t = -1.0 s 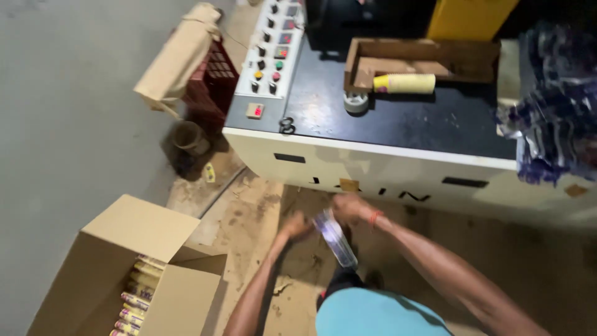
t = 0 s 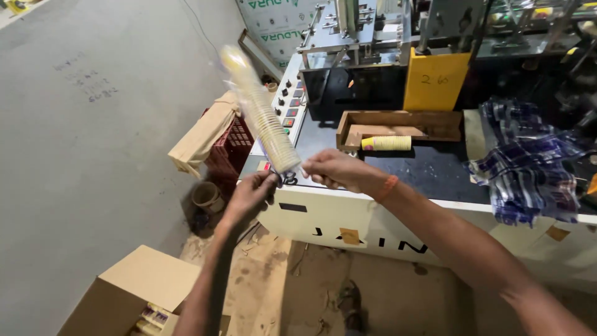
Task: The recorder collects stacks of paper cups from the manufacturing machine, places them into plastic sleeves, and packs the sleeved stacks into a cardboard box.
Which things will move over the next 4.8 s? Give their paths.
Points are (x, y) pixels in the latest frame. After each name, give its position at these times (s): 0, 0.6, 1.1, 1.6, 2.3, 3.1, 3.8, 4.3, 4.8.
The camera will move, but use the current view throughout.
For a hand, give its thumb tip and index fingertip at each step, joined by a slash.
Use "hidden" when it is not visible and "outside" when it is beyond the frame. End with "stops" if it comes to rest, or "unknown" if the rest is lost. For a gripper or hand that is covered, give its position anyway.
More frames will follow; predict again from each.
plastic-sleeved stack of paper cups: (261, 114) (331, 226) hidden hidden (368, 293) (207, 289) (66, 318) outside outside
left hand: (278, 178)/(280, 186) (325, 296)/(326, 291) unknown
right hand: (304, 165)/(310, 178) (317, 264)/(318, 264) (355, 286)/(361, 290) (384, 275)/(386, 272) (372, 302)/(371, 297) (264, 313)/(275, 298) (159, 332)/(160, 312) (346, 293)/(342, 305) (304, 305)/(312, 295)

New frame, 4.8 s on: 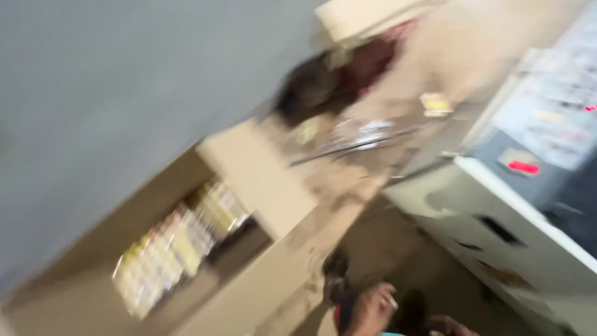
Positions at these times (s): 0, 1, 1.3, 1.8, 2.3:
left hand: (385, 296)/(386, 287) outside outside outside outside
right hand: (437, 332)/(441, 319) outside outside outside outside

